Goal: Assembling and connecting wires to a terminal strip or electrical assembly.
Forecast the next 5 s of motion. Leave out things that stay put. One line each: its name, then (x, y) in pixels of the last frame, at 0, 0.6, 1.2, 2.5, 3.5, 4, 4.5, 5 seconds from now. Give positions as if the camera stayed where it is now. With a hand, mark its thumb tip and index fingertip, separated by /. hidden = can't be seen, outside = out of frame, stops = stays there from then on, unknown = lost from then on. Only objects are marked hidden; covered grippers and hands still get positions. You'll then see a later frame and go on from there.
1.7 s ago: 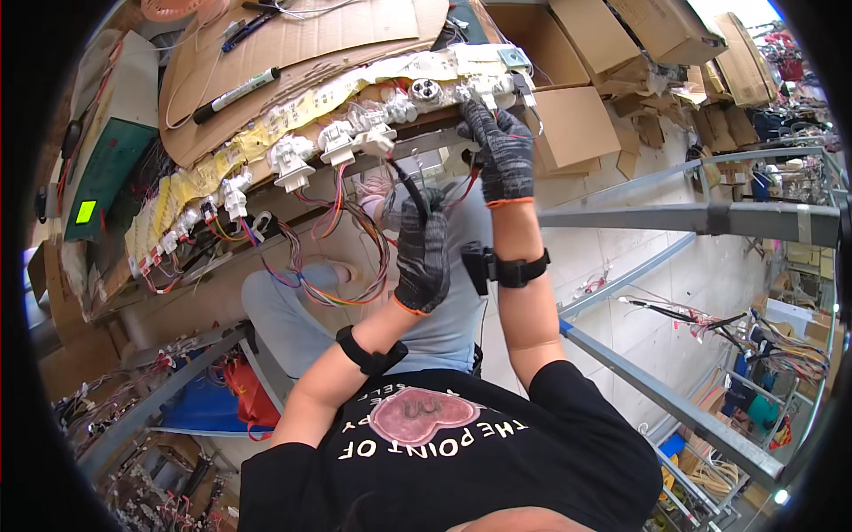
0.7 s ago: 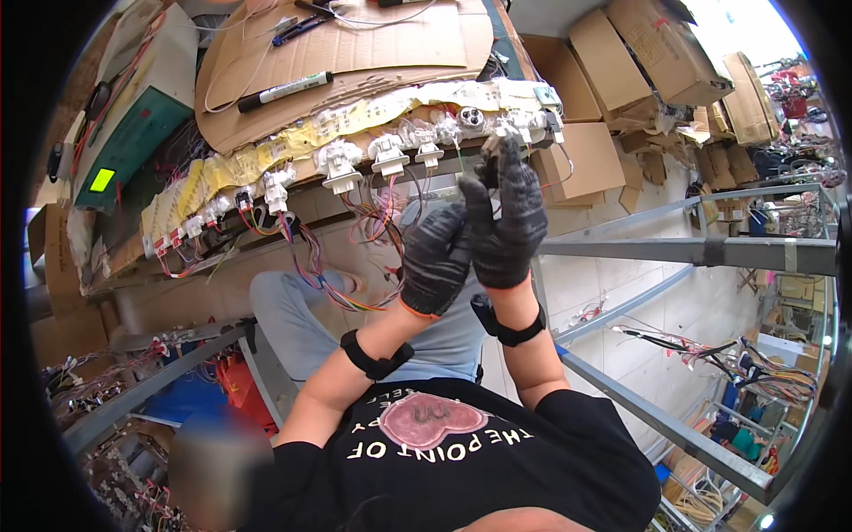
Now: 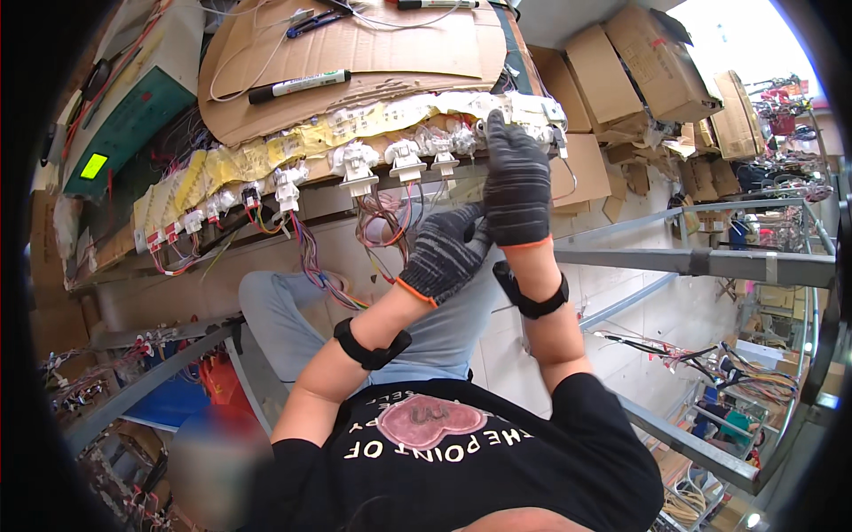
multicolored wire harness: (366, 250) (385, 261) (386, 278) (357, 266) (358, 272) (356, 269) (353, 270) (352, 277)
left hand: (487, 222)/(487, 215) (230, 257)/(239, 250) (265, 219)/(264, 227) (220, 255)/(231, 262) (211, 228)/(211, 217) (210, 229)/(205, 218) (213, 227)/(209, 216) (234, 137)/(228, 107)
right hand: (501, 143)/(497, 113) (502, 118)/(506, 107) (505, 125)/(505, 105) (504, 118)/(506, 103) (519, 135)/(507, 100) (521, 135)/(508, 99) (520, 135)/(509, 102) (438, 187)/(437, 165)

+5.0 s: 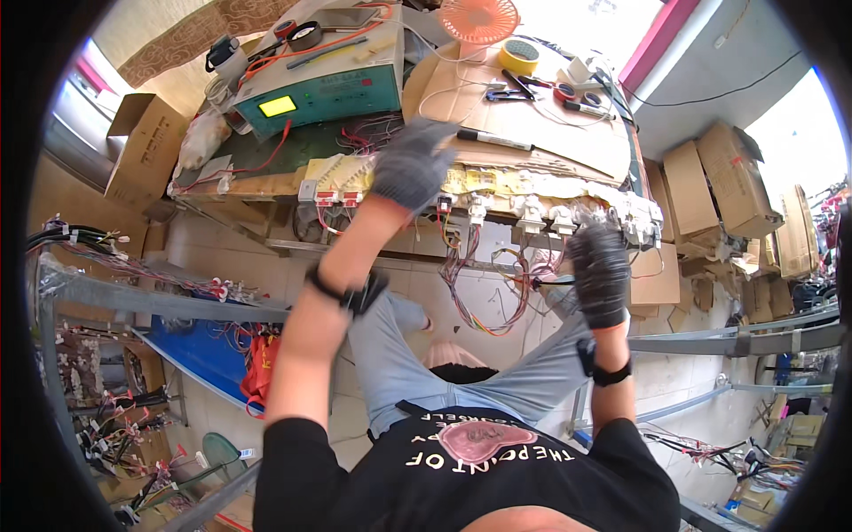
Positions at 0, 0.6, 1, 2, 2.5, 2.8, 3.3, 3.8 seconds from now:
multicolored wire harness: (493, 295) (468, 292) (463, 296) (502, 272) (457, 317) (452, 317) (509, 368) (509, 443)
black and white marker pen: (494, 138) (495, 179) (501, 183) (472, 141) stops
left hand: (444, 155)/(445, 131) (416, 277)/(416, 267) (432, 250)/(430, 238) (422, 233)/(421, 221) (369, 394)/(370, 396) (363, 352)/(339, 328) (447, 439)/(443, 428) (449, 452)/(452, 450)
right hand: (577, 246)/(579, 231) (458, 180)/(469, 192) (451, 189)/(465, 201) (429, 275)/(432, 268) (533, 295)/(533, 276) (603, 195)/(613, 196) (583, 258)/(574, 243) (556, 413)/(546, 405)

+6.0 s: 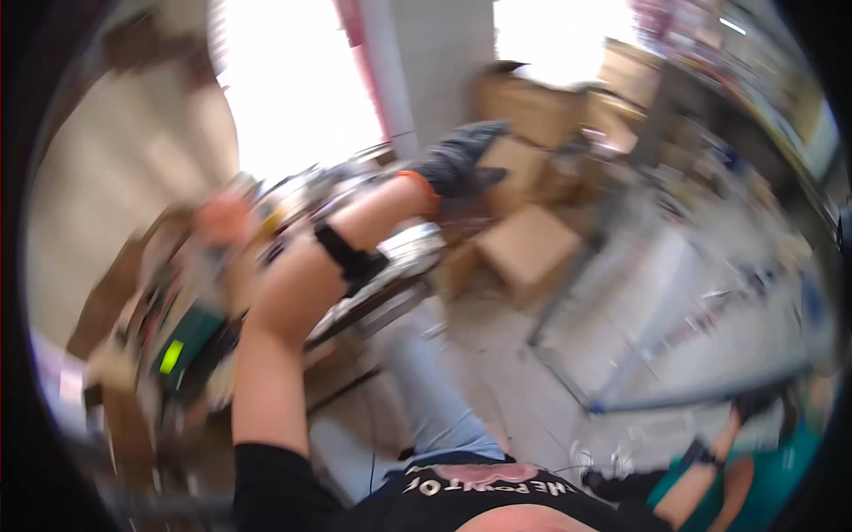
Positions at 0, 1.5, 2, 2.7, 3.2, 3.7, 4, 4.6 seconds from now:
multicolored wire harness: hidden (349, 481) (392, 468) (435, 468) (383, 487) (318, 486) (311, 482) (312, 475)
left hand: (509, 172)/(504, 124) (382, 513)/(372, 503) (360, 517)/(360, 510) (354, 480)/(363, 477) (322, 486)/(317, 483) (314, 483)/(308, 478) (306, 479)/(304, 476) (313, 476)/(308, 470)
right hand: (751, 362)/(769, 348) (320, 453)/(319, 469) (448, 335)/(419, 335) (635, 358)/(615, 362) (372, 417)/(369, 402) (260, 397)/(262, 400) (257, 390)/(258, 391) (259, 388)/(260, 388)

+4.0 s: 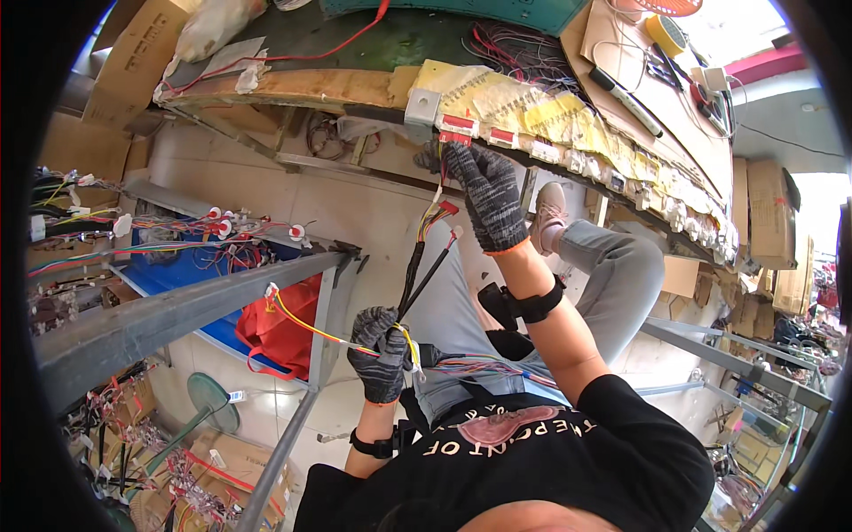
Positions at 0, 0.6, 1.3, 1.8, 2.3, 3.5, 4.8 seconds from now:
multicolored wire harness: (439, 359) (442, 346) (482, 334) (475, 327) (481, 328) (488, 317) (507, 301)
left hand: (398, 327)/(390, 315) (402, 320)/(400, 305) (450, 296)/(444, 280) (449, 288)/(442, 273) (450, 283)/(445, 271) (455, 265)/(449, 251) (478, 252)/(472, 234)
right hand: (451, 153)/(437, 150) (455, 152)/(447, 149) (494, 174)/(490, 171) (486, 161)/(481, 164) (523, 175)/(502, 170) (530, 174)/(519, 173) (556, 191)/(529, 184)

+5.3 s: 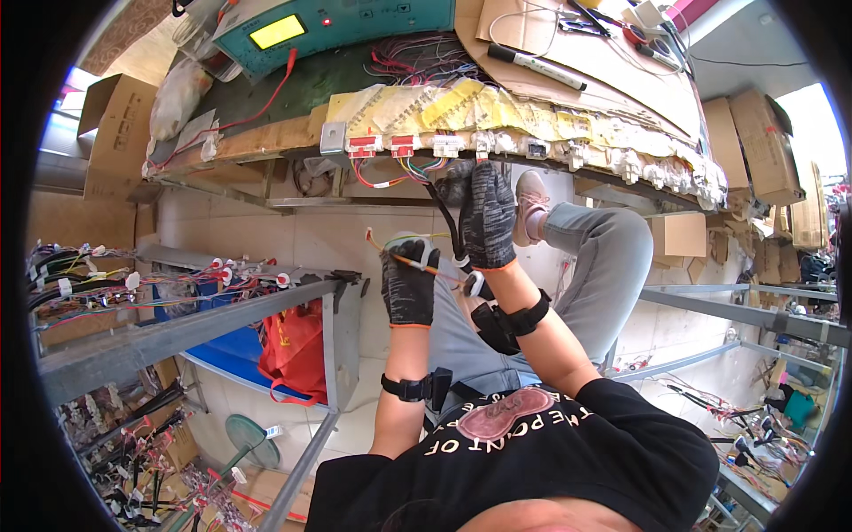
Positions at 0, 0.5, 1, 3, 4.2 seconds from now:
multicolored wire harness: (471, 283) (458, 308) (487, 283) (577, 367) (555, 291)
left hand: (388, 254)/(401, 246) (373, 279)/(397, 294) (463, 240)/(462, 230) (575, 377)/(569, 360) (542, 290)/(535, 270)
right hand: (477, 170)/(452, 173) (475, 164)/(450, 169) (487, 190)/(480, 195) (599, 397)/(592, 377) (596, 294)/(591, 295)

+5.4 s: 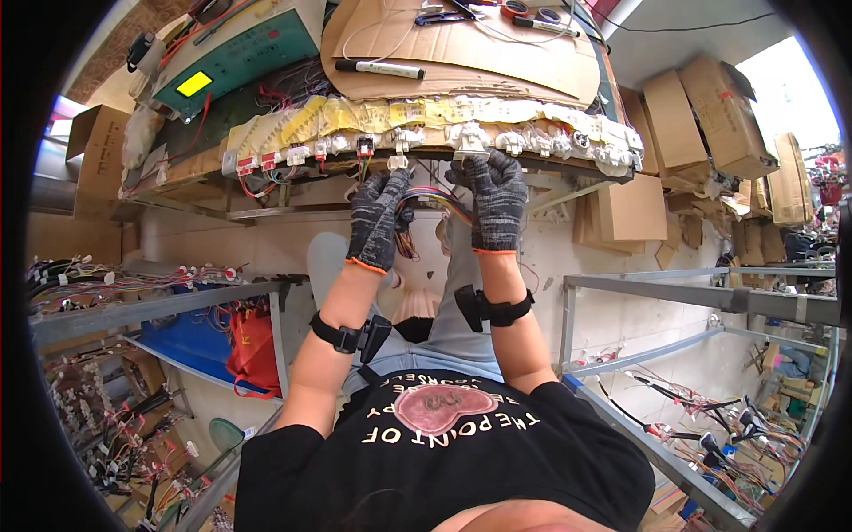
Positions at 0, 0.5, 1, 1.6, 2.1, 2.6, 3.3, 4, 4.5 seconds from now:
multicolored wire harness: (429, 197) (421, 191) (466, 261) (433, 222) (427, 200) (424, 191) (430, 194) (483, 209) (513, 287)
left hand: (401, 172)/(407, 182) (397, 158)/(409, 169) (476, 238)/(467, 202) (486, 272)/(489, 253) (485, 226)/(470, 213) (492, 212)/(483, 198) (505, 173)/(521, 195) (491, 175)/(501, 161) (623, 295)/(591, 293)
right hand: (470, 162)/(481, 156) (512, 233)/(483, 215) (509, 270)/(501, 267) (523, 270)/(529, 268) (534, 196)/(543, 181) (542, 185)/(552, 175) (538, 182)/(545, 168) (621, 272)/(611, 251) (503, 315)/(513, 284)

